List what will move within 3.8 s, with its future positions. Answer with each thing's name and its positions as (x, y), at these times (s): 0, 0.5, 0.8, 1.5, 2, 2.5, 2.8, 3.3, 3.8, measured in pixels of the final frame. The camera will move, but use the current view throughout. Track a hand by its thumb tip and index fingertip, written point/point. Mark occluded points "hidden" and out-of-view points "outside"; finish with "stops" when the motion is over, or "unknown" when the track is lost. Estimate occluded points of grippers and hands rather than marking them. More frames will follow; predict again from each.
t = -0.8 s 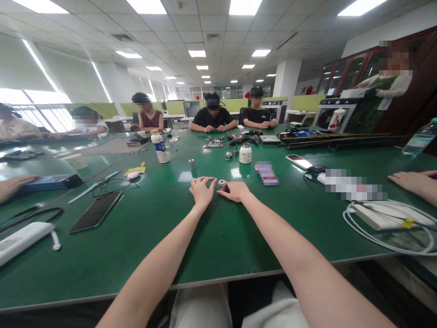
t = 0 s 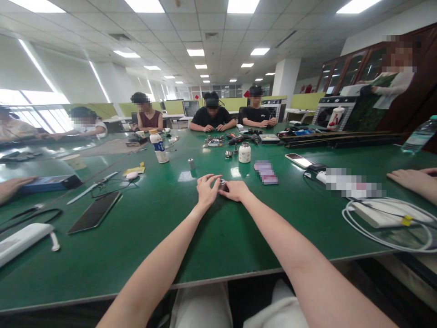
left hand: (217, 180)/(220, 177) (214, 182)/(214, 182) (215, 187)/(215, 186) (219, 180)/(223, 179) (225, 186)/(222, 181) stops
right hand: (216, 192)/(225, 189) (216, 192)/(225, 189) (216, 192)/(225, 189) (216, 193)/(225, 190) (227, 183)/(226, 179) (222, 174)/(222, 175) (230, 184)/(231, 184) (227, 172)/(226, 173) (221, 178)/(219, 178)

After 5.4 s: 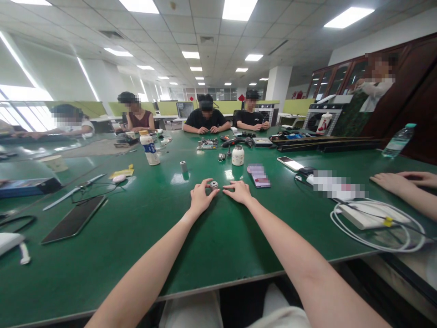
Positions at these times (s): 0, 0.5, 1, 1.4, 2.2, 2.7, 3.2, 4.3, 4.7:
right hand: (223, 191)/(223, 187) (220, 177)/(218, 177) (213, 182)/(211, 182) (213, 184)/(213, 185) (218, 178)/(217, 179) (221, 191)/(221, 190) (212, 182)/(210, 182) (212, 184)/(211, 184) (211, 183)/(214, 185)

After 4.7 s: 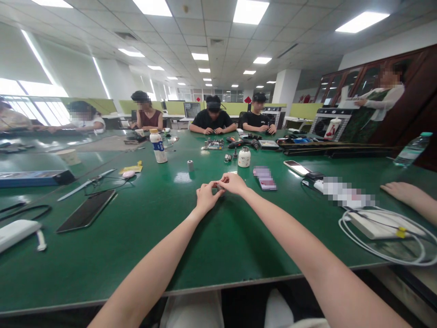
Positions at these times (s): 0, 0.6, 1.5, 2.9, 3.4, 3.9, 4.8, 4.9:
right hand: (217, 183)/(220, 185) (228, 188)/(229, 189) (221, 182)/(218, 181) (231, 195)/(230, 192) (219, 182)/(219, 181) (220, 180)/(223, 179) (228, 194)/(229, 192) (227, 189)/(228, 188)

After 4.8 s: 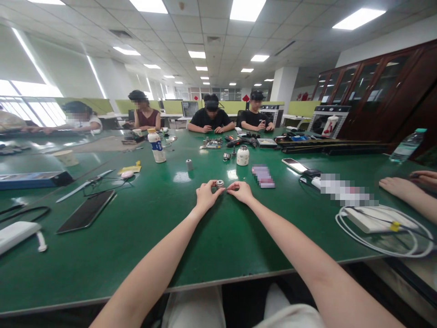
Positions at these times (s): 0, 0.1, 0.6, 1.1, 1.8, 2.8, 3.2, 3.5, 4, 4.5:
right hand: (227, 192)/(228, 191) (226, 188)/(227, 187) (218, 180)/(219, 181) (219, 180)/(221, 177) (226, 191)/(226, 190) (219, 182)/(216, 181) (218, 182)/(216, 178) (226, 178)/(225, 176) (228, 186)/(227, 184) (217, 182)/(216, 182)

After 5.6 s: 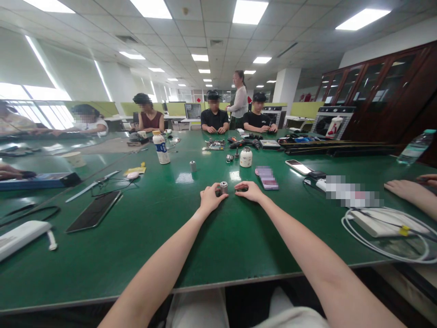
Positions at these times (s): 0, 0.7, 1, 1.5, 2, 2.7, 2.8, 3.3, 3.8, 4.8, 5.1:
right hand: (235, 195)/(234, 190) (222, 183)/(221, 179) (221, 184)/(221, 179) (227, 180)/(228, 181) (231, 192)/(229, 188) (221, 183)/(219, 180) (221, 183)/(219, 181) (222, 183)/(220, 178) (233, 192)/(231, 187) (225, 177)/(226, 174) (220, 180)/(221, 178)

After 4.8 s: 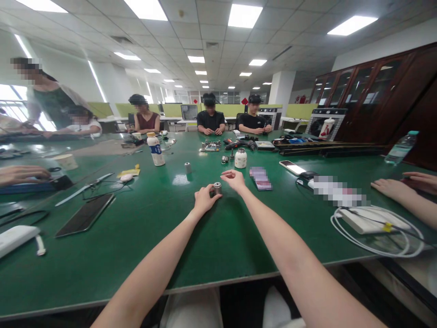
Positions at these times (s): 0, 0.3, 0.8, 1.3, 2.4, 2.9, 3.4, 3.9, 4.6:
right hand: (220, 178)/(221, 175) (215, 181)/(215, 179) (214, 184)/(214, 183) (215, 183)/(216, 181) (223, 183)/(222, 183) (215, 184)/(215, 182) (214, 184)/(217, 182) (214, 183)/(216, 184) (227, 193)/(226, 189)

